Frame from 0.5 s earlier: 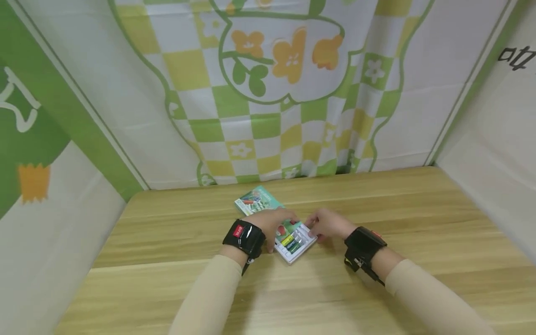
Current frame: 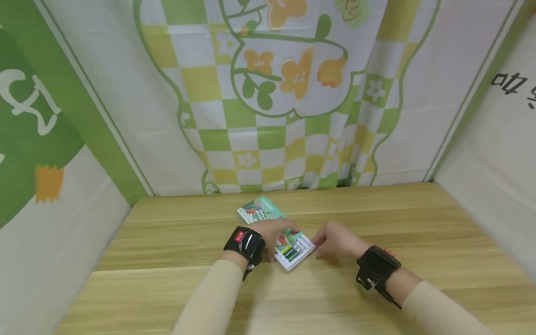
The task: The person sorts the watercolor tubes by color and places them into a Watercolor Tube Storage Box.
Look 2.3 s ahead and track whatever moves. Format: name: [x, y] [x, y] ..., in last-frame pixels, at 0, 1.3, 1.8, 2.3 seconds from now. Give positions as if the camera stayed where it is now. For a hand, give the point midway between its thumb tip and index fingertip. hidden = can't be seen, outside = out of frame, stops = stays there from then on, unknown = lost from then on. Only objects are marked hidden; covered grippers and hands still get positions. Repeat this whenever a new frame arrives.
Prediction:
teal watercolor tube box: [271, 221] [268, 225] [290, 246] hidden
left hand: [279, 245] [284, 246] [319, 254] unknown
right hand: [306, 249] [297, 236] [323, 246] unknown

